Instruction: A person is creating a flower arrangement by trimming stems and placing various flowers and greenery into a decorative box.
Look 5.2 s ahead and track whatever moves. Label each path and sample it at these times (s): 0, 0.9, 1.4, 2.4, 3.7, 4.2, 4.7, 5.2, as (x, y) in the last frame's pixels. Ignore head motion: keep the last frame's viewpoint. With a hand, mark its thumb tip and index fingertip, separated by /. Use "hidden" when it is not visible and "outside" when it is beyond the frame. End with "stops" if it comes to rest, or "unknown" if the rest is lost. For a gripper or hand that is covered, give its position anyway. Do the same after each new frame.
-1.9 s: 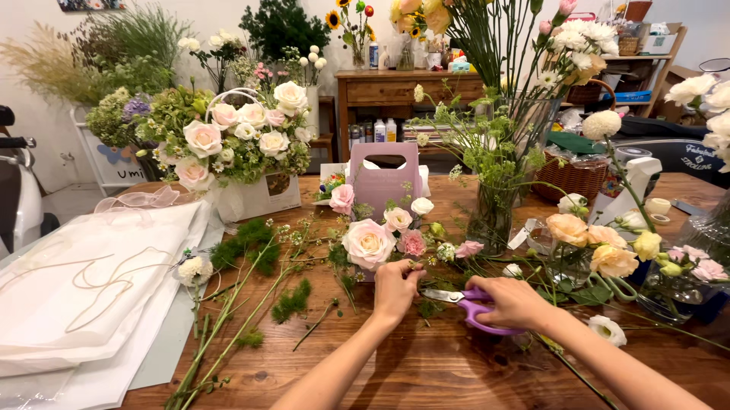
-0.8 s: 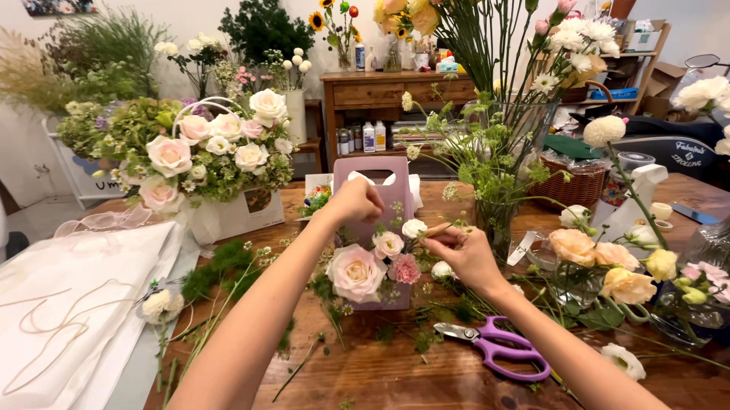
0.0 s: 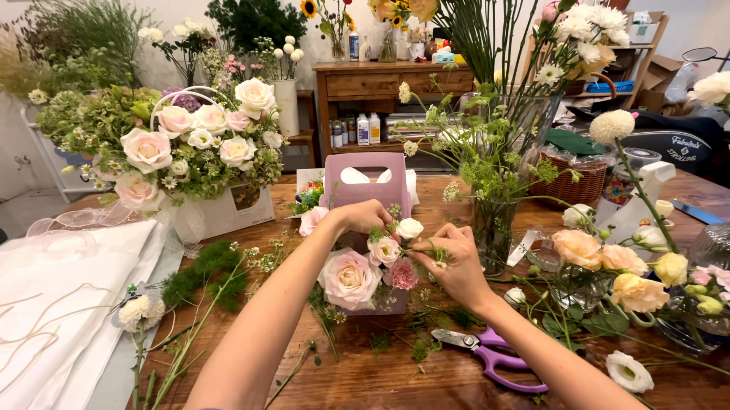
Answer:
small sprig of tiny flowers: (438, 255) (429, 250) (421, 252) (424, 252) (428, 238) (419, 245) (415, 248) (414, 249)
left hand: (386, 232)/(396, 232) (381, 239)/(394, 239) (389, 248)/(392, 251) (382, 249)/(383, 249) (383, 234)/(388, 235) (387, 247)/(386, 248) stops
right hand: (412, 253)/(414, 250) (407, 248)/(409, 243) (403, 254)/(404, 247) (415, 257)/(416, 245) (411, 236)/(413, 230) (409, 251)/(408, 243) (410, 252)/(406, 242) (410, 257)/(406, 246)

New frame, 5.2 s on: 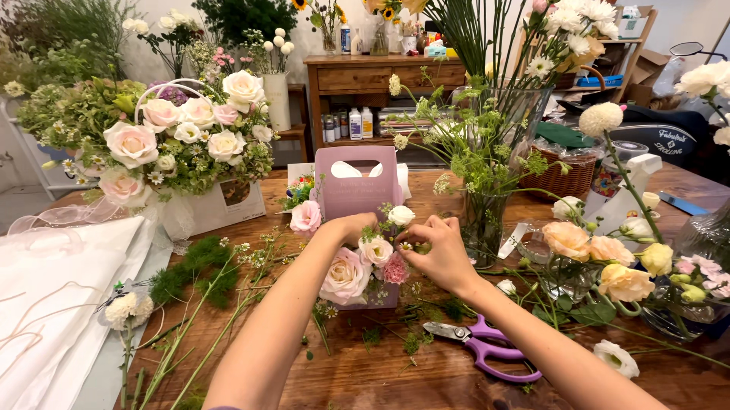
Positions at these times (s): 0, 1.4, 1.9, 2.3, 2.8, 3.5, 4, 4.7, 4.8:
purple-handled scissors: (481, 344) (481, 344) (481, 344) (481, 344) (490, 345) (465, 341) (281, 345) (220, 328) (219, 327)
left hand: (378, 243)/(374, 246) (377, 255)/(374, 257) (359, 229)/(375, 226) (367, 200)/(382, 192) (273, 220)/(284, 213) (170, 290)/(179, 290) (195, 312)/(207, 306) (200, 288)/(203, 286) (200, 289)/(202, 287)
right hand: (403, 253)/(400, 241) (403, 260)/(403, 247) (399, 261)/(408, 243) (440, 236)/(429, 240) (507, 339)/(481, 312) (473, 353)/(453, 327) (267, 346)/(277, 335) (211, 339)/(236, 309) (209, 341)/(235, 309)

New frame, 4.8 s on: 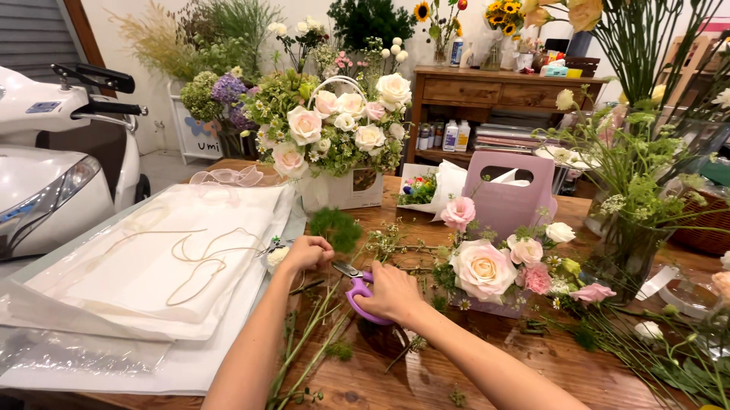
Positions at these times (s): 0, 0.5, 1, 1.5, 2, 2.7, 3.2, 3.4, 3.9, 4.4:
purple-handled scissors: (362, 289) (356, 291) (371, 298) (504, 359) (528, 361) stops
small fluffy green fern tuft: (335, 228) (339, 232) (344, 221) (434, 190) (547, 197) (507, 178) (491, 224) (491, 235) (486, 235) (496, 236)
left hand: (332, 256)/(333, 254) (337, 259)/(337, 257) (338, 242)/(342, 242) (427, 212)/(427, 217) (557, 220)/(558, 213) (515, 196)/(517, 185) (483, 224)/(491, 224) (478, 236)/(489, 237) (479, 230)/(491, 231) (486, 240)/(502, 242)
right hand: (353, 298)/(371, 278) (350, 302)/(364, 279) (366, 305)/(372, 288) (509, 372)/(495, 336) (584, 239)/(582, 210) (590, 217)/(584, 202) (620, 256)/(607, 244) (610, 266)/(596, 254) (555, 268)/(549, 248) (554, 251)/(549, 232)

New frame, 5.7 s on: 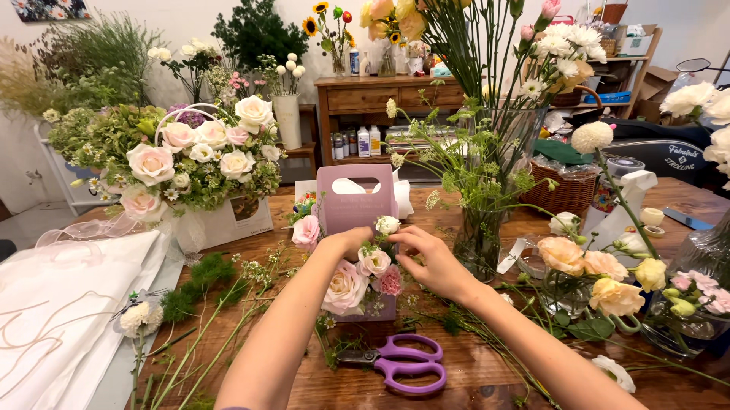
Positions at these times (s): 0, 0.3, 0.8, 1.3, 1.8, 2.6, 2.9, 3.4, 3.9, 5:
purple-handled scissors: (395, 362) (395, 362) (395, 362) (390, 367) (370, 362) (238, 331) (240, 327) (237, 333) (247, 319) (247, 314)
small fluffy green fern tuft: (380, 241) (381, 241) (370, 224) (241, 193) (258, 312) hidden hidden hidden hidden hidden
branched fluffy green fern sprig: hidden hidden hidden (198, 280) (198, 280) (218, 261) (241, 260) (242, 264) (229, 259) (230, 258)
left hand: (374, 256)/(372, 250) (373, 259)/(371, 251) (351, 220)/(360, 217) (220, 210)/(219, 215) (163, 316)/(172, 330) (204, 290)/(186, 290) (219, 285)/(209, 276) (222, 285)/(219, 281) (203, 282)/(205, 275) (204, 281)/(206, 273)
right hand: (400, 257)/(386, 239) (402, 256)/(387, 239) (395, 255)/(387, 243) (393, 369)/(394, 361) (379, 372)/(369, 349) (231, 341)/(246, 311) (229, 332)/(253, 309) (232, 347)/(248, 313) (213, 310)/(243, 320) (222, 314)/(237, 321)

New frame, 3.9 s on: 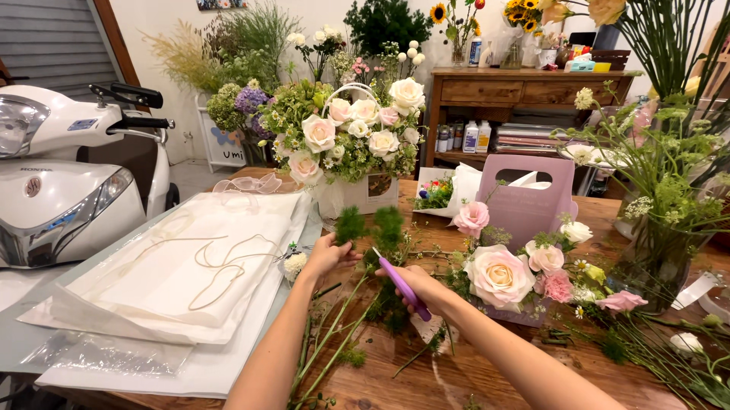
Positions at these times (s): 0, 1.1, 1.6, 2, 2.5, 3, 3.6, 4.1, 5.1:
purple-handled scissors: (399, 285) (397, 280) (395, 287) (396, 294) (409, 293) (412, 292) (464, 349) (473, 380) (476, 375)
branched fluffy green fern sprig: (376, 228) (374, 227) (390, 230) (380, 250) (379, 255) (357, 171) (391, 241) (409, 279) (410, 286)
left hand: (352, 243)/(351, 238) (350, 243)/(350, 237) (398, 228)/(388, 219) (364, 237)/(369, 239) (377, 244)/(362, 259) (359, 181)/(358, 186) (394, 267)/(398, 246) (415, 312)/(416, 289) (424, 307)/(420, 308)
right hand: (375, 269)/(392, 285) (378, 275)/(384, 284) (380, 278)/(383, 284) (382, 289)/(387, 287) (395, 282)/(395, 288) (395, 280)/(400, 284) (444, 331)/(441, 345) (450, 376)/(452, 388) (475, 387)/(484, 362)

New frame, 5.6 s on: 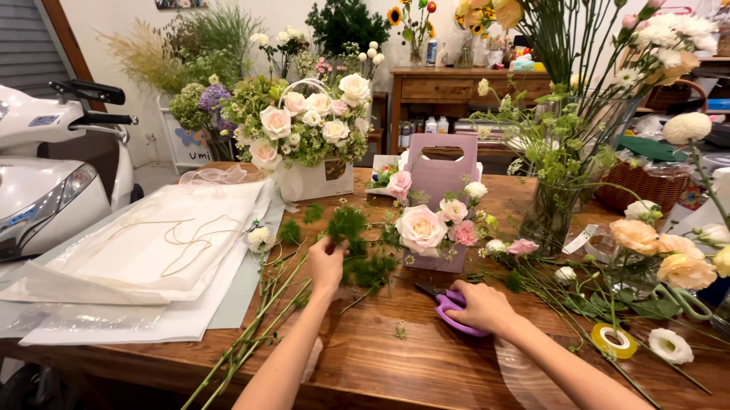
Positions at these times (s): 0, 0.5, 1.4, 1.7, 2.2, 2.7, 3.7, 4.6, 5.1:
branched fluffy green fern sprig: (346, 225) (405, 225) (451, 174) (449, 188) (455, 201) (456, 207) (457, 210) (459, 203) hidden
left hand: (346, 240)/(348, 243) (423, 250)/(418, 250) (448, 200)/(448, 188) (435, 206)/(440, 202) (448, 216)/(448, 214) (450, 219)/(448, 216) (448, 225)/(444, 217) (439, 191)/(457, 183) (487, 208)/(485, 190)
right hand: (442, 312)/(452, 294) (476, 294)/(467, 289) (475, 201)/(474, 186) (480, 200)/(476, 189) (478, 195)/(475, 186) (478, 195)/(474, 186) (476, 193)/(474, 179) (511, 197)/(492, 179) (477, 223)/(479, 216)

